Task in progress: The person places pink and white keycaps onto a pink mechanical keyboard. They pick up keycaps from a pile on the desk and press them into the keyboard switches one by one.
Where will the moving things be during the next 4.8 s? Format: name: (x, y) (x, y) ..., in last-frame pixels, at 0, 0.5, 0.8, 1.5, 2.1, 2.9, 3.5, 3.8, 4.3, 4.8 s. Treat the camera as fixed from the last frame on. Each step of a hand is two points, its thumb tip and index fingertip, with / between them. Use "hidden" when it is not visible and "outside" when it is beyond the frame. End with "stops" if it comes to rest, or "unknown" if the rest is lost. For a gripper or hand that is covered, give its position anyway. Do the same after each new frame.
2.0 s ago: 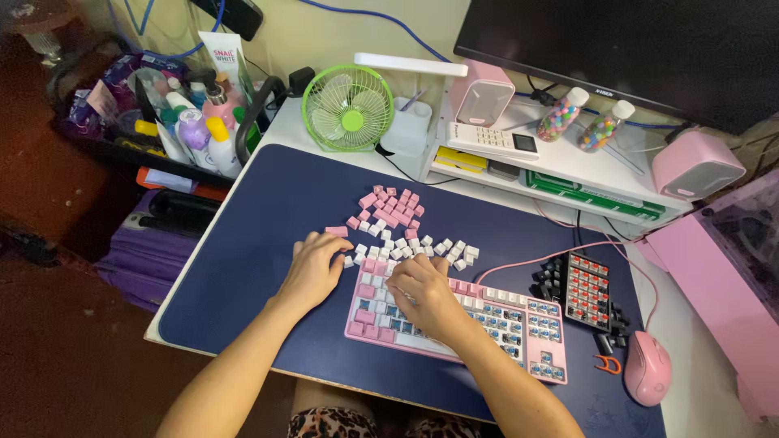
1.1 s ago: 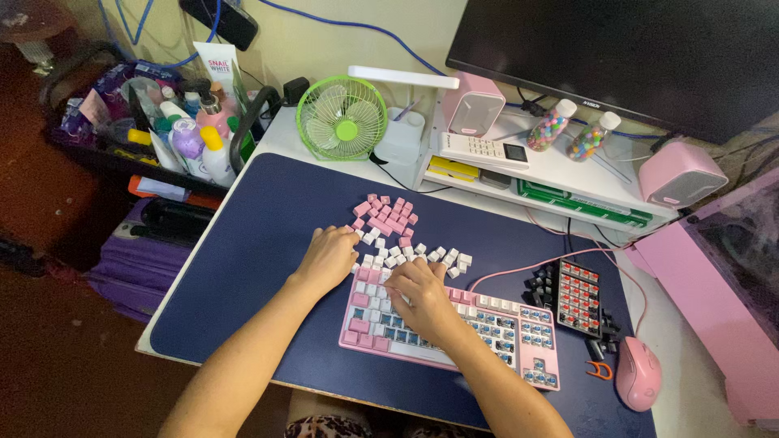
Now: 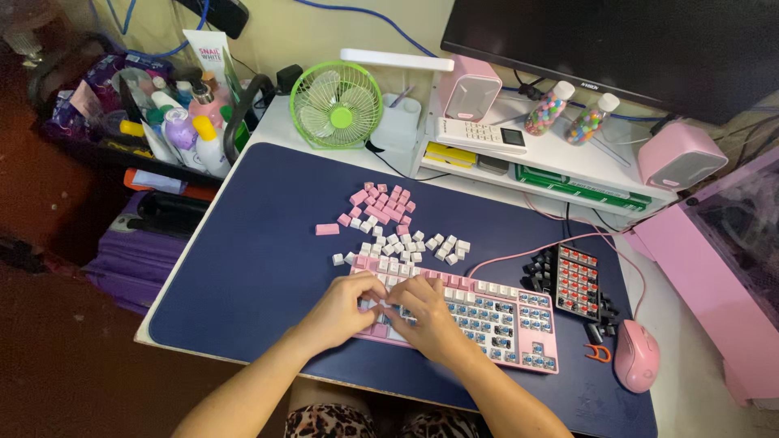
white keycap: (337, 259) (337, 259) (337, 259) (337, 259) (337, 259) (355, 274) (388, 316) (389, 319) hidden hidden
left hand: (377, 311)/(382, 299) (375, 311)/(379, 303) (376, 310)/(377, 306) (370, 304)/(376, 303) (330, 273)/(335, 251) (363, 287)/(357, 273) (378, 323)/(382, 312) (377, 326)/(379, 325) stops
right hand: (388, 315)/(388, 302) (387, 314)/(387, 305) (386, 314)/(387, 307) (386, 317)/(383, 313) (382, 304)/(381, 304) (376, 301)/(374, 281) (392, 328)/(393, 317) (392, 329)/(394, 318) (393, 330)/(394, 323) (395, 333)/(392, 327)

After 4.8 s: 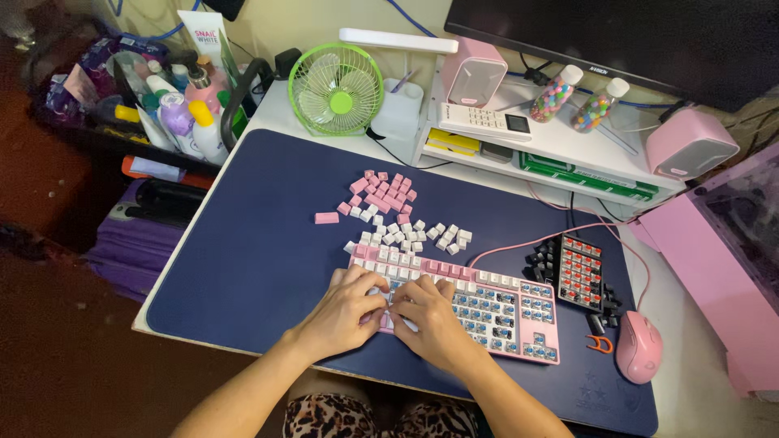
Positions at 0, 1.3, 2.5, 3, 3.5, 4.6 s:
left hand: (377, 319)/(379, 315) (344, 246)/(355, 244) (355, 248)/(358, 225) (356, 217)/(356, 211) (350, 212)/(357, 211) (358, 234)/(357, 228)
right hand: (395, 322)/(393, 316) (409, 264)/(402, 255) (387, 255)/(387, 238) (386, 240)/(391, 232) (391, 244)/(393, 235) (393, 240)/(389, 232)

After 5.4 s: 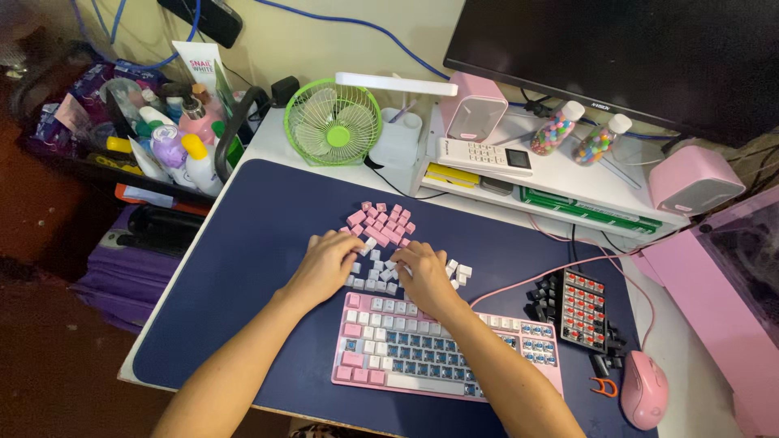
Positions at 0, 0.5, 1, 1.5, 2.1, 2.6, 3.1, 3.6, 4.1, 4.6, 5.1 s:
white keycap: (364, 249) (364, 249) (364, 249) (374, 255) (391, 319) hidden hidden hidden hidden hidden hidden
left hand: (354, 256)/(360, 249) (337, 249)/(340, 238) (361, 254)/(358, 246) (371, 267)/(370, 254) (387, 334)/(387, 315) (385, 343)/(387, 332) (386, 345)/(384, 338) (371, 320)/(373, 314) (344, 277)/(344, 274) (355, 295)/(357, 287) (351, 290)/(351, 286)
right hand: (399, 268)/(393, 262) (403, 258)/(399, 256) (400, 264)/(396, 259) (389, 272)/(386, 253) (394, 332)/(391, 317) (394, 348)/(394, 338) (393, 347)/(396, 345) (392, 348)/(395, 348) (390, 307)/(392, 304) (385, 302)/(386, 301) (388, 301)/(388, 298)

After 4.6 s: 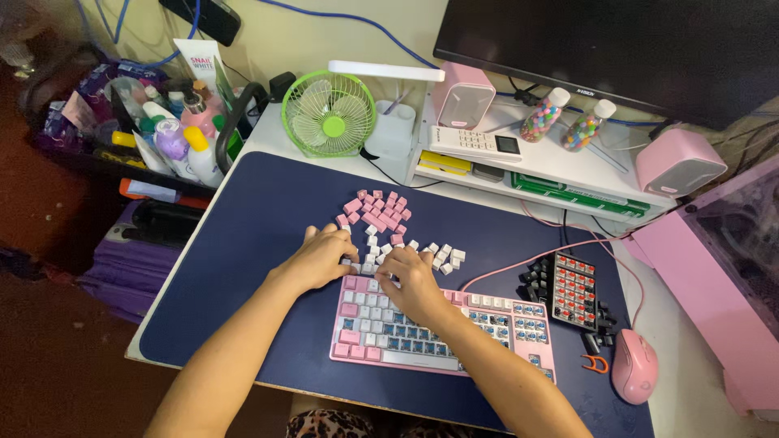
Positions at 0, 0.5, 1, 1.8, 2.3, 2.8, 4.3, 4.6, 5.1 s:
white keycap: (346, 262) (345, 260) (342, 257) (336, 257) (346, 254) (379, 290) hidden hidden hidden
left hand: (351, 275)/(353, 267) (348, 270)/(348, 266) (345, 273)/(347, 259) (338, 267)/(333, 251) (344, 266)/(338, 251) (372, 305)/(376, 286) (384, 334)/(382, 330) (383, 332)/(386, 325) (338, 266)/(343, 253)
right hand: (380, 280)/(381, 278) (383, 278)/(383, 275) (380, 278)/(381, 276) (356, 269)/(355, 260) (352, 266)/(343, 249) (384, 305)/(382, 287) (397, 331)/(396, 326) (396, 328)/(397, 323) (385, 279)/(386, 279)

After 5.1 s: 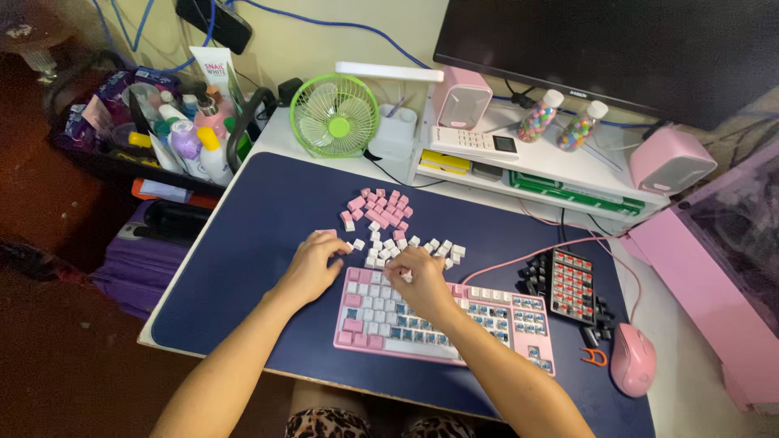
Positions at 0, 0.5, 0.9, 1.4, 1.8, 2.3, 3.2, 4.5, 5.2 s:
white keycap: (348, 247) (346, 248) (344, 250) (392, 298) (400, 328) hidden hidden hidden hidden
left hand: (341, 262)/(347, 250) (343, 259)/(350, 241) (341, 259)/(340, 251) (384, 308)/(387, 297) (392, 339)/(392, 329) (392, 344)/(389, 338) (383, 339)/(389, 337) (356, 252)/(344, 244) (354, 235)/(349, 230)
right hand: (387, 274)/(388, 275) (384, 256)/(382, 256) (385, 256)/(384, 255) (395, 314)/(395, 293) (400, 342)/(404, 325) (402, 347)/(402, 334) (419, 344)/(401, 341) (398, 274)/(390, 273) (395, 270)/(388, 267)

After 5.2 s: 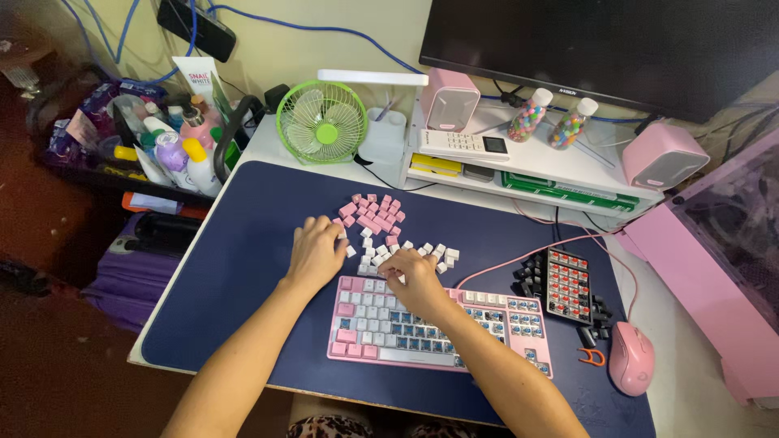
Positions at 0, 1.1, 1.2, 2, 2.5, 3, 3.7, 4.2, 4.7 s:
white keycap: (342, 234) (385, 285) (390, 293) (399, 319) (396, 315) hidden hidden hidden hidden
left hand: (346, 242)/(341, 237) (381, 299)/(376, 284) (387, 308)/(379, 297) (391, 326)/(391, 318) (382, 324)/(390, 319) (385, 322)/(390, 321) (383, 320)/(390, 322) (348, 261)/(348, 249) (352, 257)/(345, 255)
right hand: (389, 277)/(382, 274) (389, 299)/(388, 282) (397, 309)/(395, 291) (403, 326)/(401, 315) (403, 326)/(402, 313) (402, 323)/(401, 316) (402, 326)/(402, 323) (401, 302)/(401, 299) (401, 291)/(401, 289)

